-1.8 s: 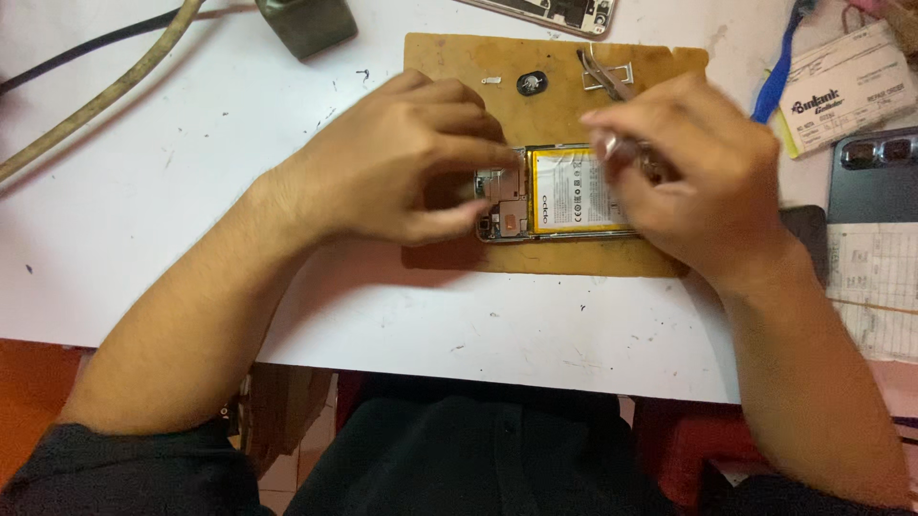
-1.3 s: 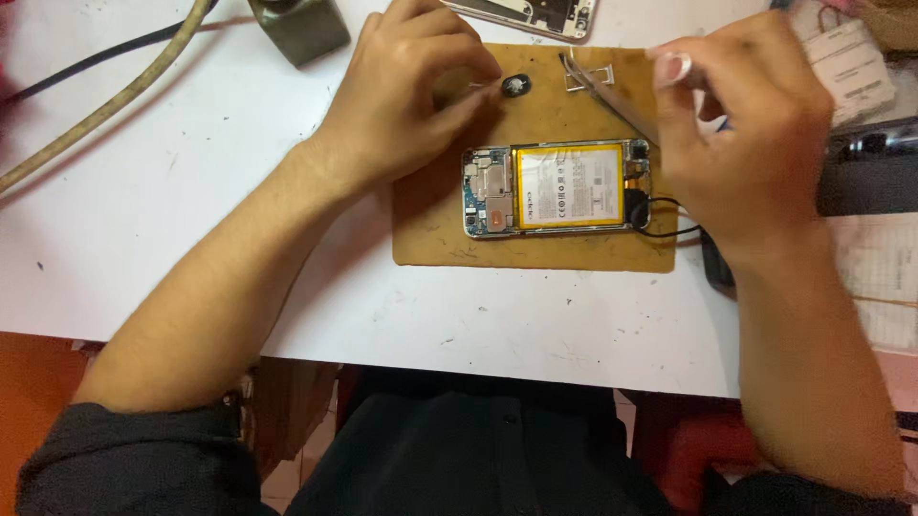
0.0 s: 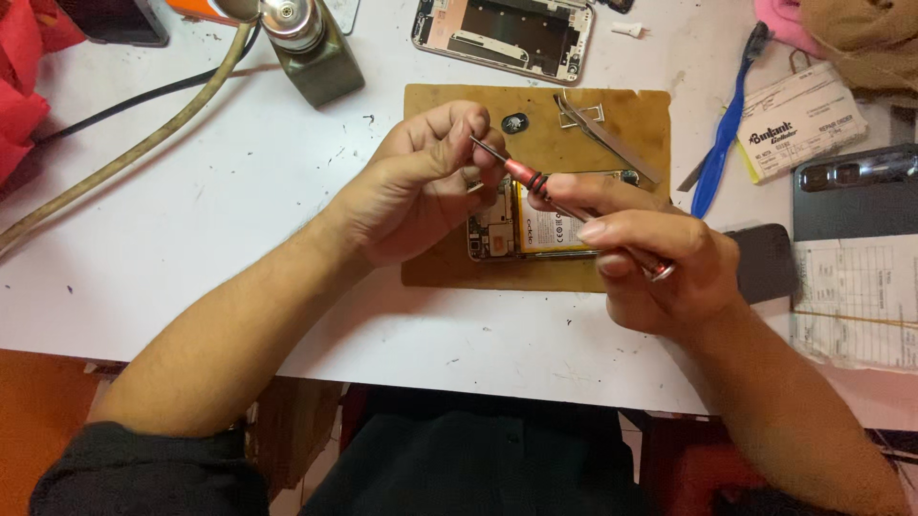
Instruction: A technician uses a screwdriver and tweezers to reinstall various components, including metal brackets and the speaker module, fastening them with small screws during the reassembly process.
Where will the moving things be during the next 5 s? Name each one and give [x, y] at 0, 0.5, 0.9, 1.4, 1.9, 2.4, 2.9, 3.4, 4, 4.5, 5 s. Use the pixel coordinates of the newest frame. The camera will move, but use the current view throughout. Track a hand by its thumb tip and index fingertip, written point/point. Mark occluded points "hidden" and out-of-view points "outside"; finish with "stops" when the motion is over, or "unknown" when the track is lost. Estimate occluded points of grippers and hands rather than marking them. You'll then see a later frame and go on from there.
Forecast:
red and silver screwdriver: [571, 205] [575, 199] [582, 197] [611, 154] [564, 149] [559, 148] [558, 147] [590, 153] [615, 168] [616, 175] [581, 147]
left hand: [471, 134]/[474, 134] [475, 129]/[477, 130] [481, 129]/[486, 128] [510, 166]/[508, 162] [460, 208]/[506, 205] [471, 224]/[500, 214] [477, 225]/[494, 216] [513, 203]/[504, 188] [515, 201]/[510, 189] [524, 203]/[512, 193] [494, 213]/[514, 203]
right hand: [612, 260]/[601, 234] [616, 253]/[602, 226] [619, 245]/[598, 218] [636, 142]/[630, 138] [565, 122]/[565, 141] [558, 120]/[561, 139] [556, 121]/[560, 136] [614, 120]/[624, 132] [652, 159]/[652, 143] [645, 179]/[646, 156] [598, 123]/[597, 134]

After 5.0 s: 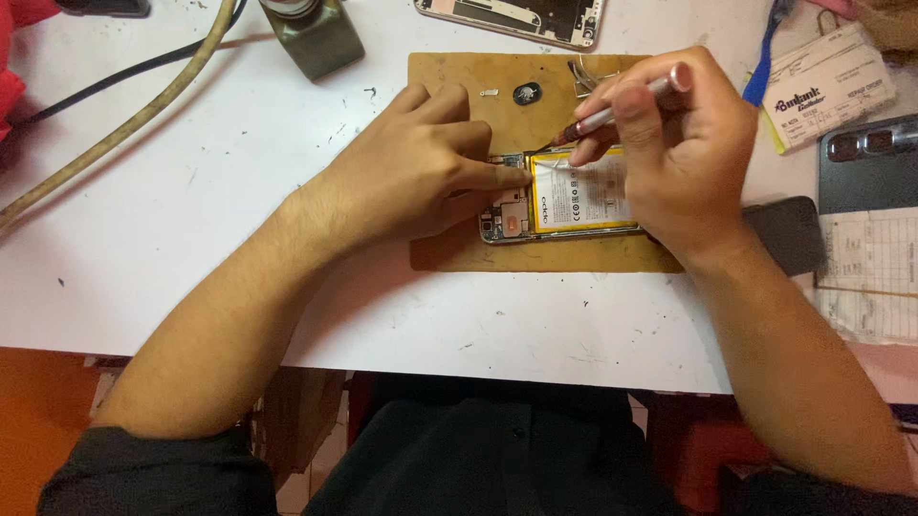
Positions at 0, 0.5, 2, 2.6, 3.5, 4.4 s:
red and silver screwdriver: [605, 115] [588, 118] [526, 144] hidden hidden [706, 49]
left hand: [505, 191]/[526, 181] [504, 198]/[518, 185] [501, 200]/[511, 191] [490, 196]/[480, 181] [474, 175]/[477, 179] [523, 111]/[533, 102]
right hand: [628, 87]/[621, 101] [603, 88]/[603, 107] [533, 111]/[492, 92] [538, 137]/[517, 138] [537, 121]/[507, 105] [690, 44]/[702, 45]

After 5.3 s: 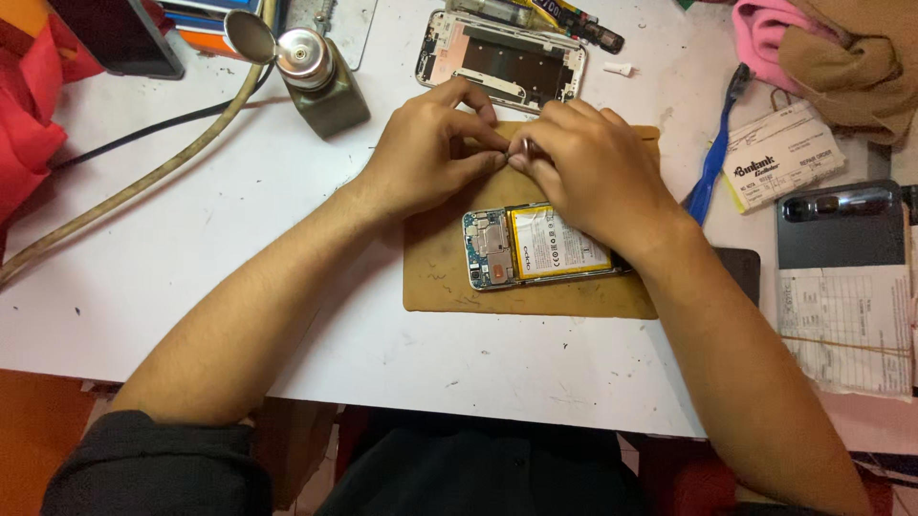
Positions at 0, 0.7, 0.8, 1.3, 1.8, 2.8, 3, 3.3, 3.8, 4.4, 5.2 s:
red and silver screwdriver: [528, 148] [550, 139] [559, 146] [559, 178] [555, 190] [555, 170] [555, 173] [558, 169] [572, 173] [619, 159] [633, 179]
left hand: [501, 157]/[507, 151] [511, 146]/[521, 135] [520, 162]/[525, 157] [512, 173]/[517, 170] [513, 187]/[505, 189] [450, 123]/[464, 118] [448, 120]/[465, 113] [456, 127]/[473, 123] [460, 126]/[473, 124] [511, 170]/[512, 163] [501, 195]/[501, 177]
right hand: [516, 160]/[527, 159] [534, 140]/[547, 134] [540, 135]/[556, 136] [524, 163]/[540, 159] [520, 171]/[527, 175] [613, 218]/[597, 188] [617, 220]/[596, 190] [612, 217]/[594, 184] [629, 212]/[613, 183] [680, 147]/[655, 144] [724, 170]/[680, 154]

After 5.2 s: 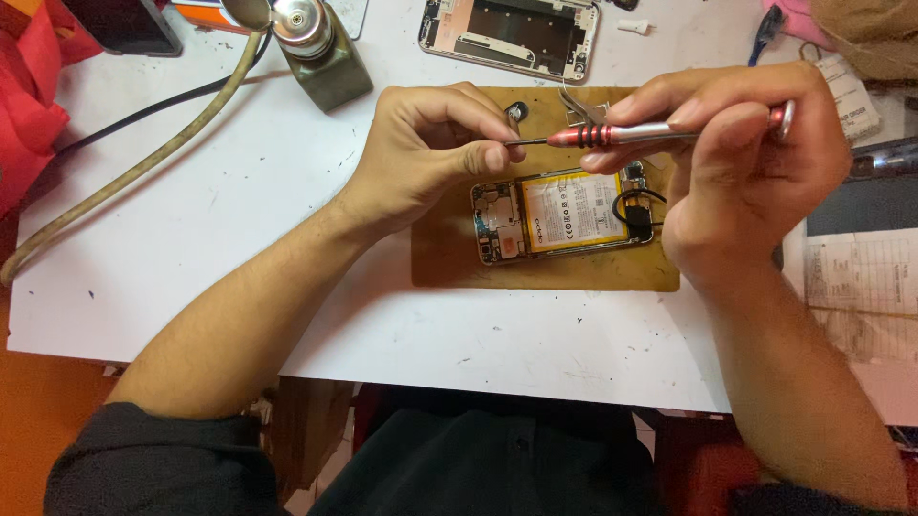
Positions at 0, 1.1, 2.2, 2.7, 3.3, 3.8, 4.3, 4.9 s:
red and silver screwdriver: [648, 132] [610, 153] [555, 194] [514, 214] hidden hidden hidden [653, 139]
opened phone with yellow-edged battery: [561, 212] [561, 212] [556, 220] [548, 234] [543, 238] [539, 240] [542, 240] [558, 219]
left hand: [507, 160]/[507, 142] [513, 149]/[526, 102] [514, 199]/[514, 167] [522, 210]/[513, 160] [516, 171]/[504, 146] [506, 191]/[508, 153] [515, 195]/[508, 156] [500, 270]/[516, 178]
right hand: [752, 112]/[701, 103] [646, 124]/[633, 131] [554, 168]/[554, 183] [501, 201]/[508, 197] [506, 214]/[488, 184] [528, 202]/[496, 198] [506, 215]/[513, 194] [649, 190]/[649, 187]

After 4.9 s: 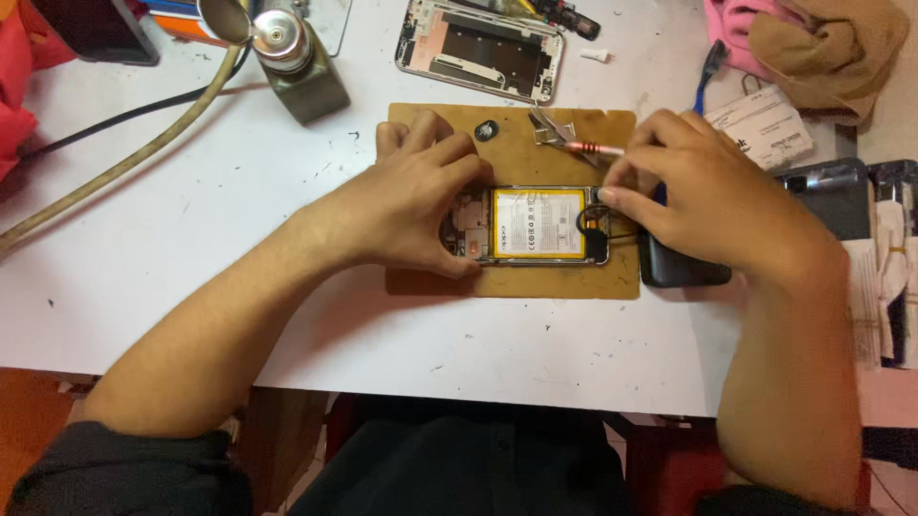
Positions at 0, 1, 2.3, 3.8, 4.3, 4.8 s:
red and silver screwdriver: [610, 151] [690, 111] [666, 126] stops
black power bank with cable: [683, 254] [715, 257] [708, 236] stops
left hand: [471, 274]/[486, 186] [465, 241]/[467, 183] [448, 221]/[492, 163] [457, 225]/[491, 160] [455, 233]/[501, 155] [483, 207]/[475, 182]
right hand: [609, 199]/[609, 196] [661, 169]/[676, 136] [523, 240]/[491, 216] [523, 218]/[512, 202] [502, 298]/[539, 187] [550, 193]/[564, 178]

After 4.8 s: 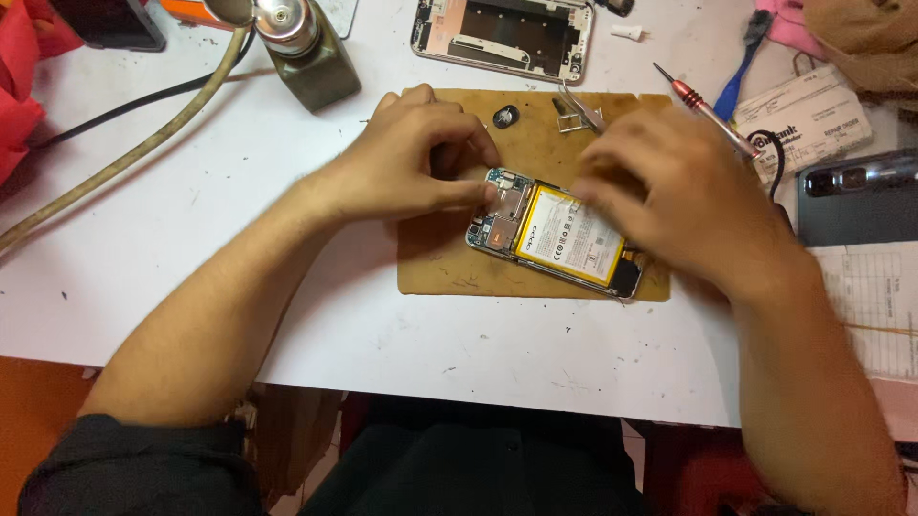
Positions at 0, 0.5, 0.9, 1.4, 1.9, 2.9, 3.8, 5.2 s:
metal tweezers: [590, 116] [606, 123] [617, 118] [605, 123] [588, 108] stops
small silver metal bracket: [478, 126] [478, 126] [478, 126] [476, 131] [523, 170] [526, 167] [528, 169] [527, 158]
left hand: [499, 202]/[491, 175] [474, 147]/[490, 142] [461, 107]/[460, 86] [464, 134]/[462, 133] [517, 172]/[512, 177] [519, 180]/[533, 125] [522, 178]/[519, 164] [494, 116]/[495, 104]
right hand: [573, 187]/[588, 171] [628, 149]/[619, 120] [647, 132]/[629, 116] [625, 142]/[609, 113] [527, 172]/[536, 166] [523, 177]/[536, 163] [532, 178]/[538, 172] [538, 155]/[545, 158]

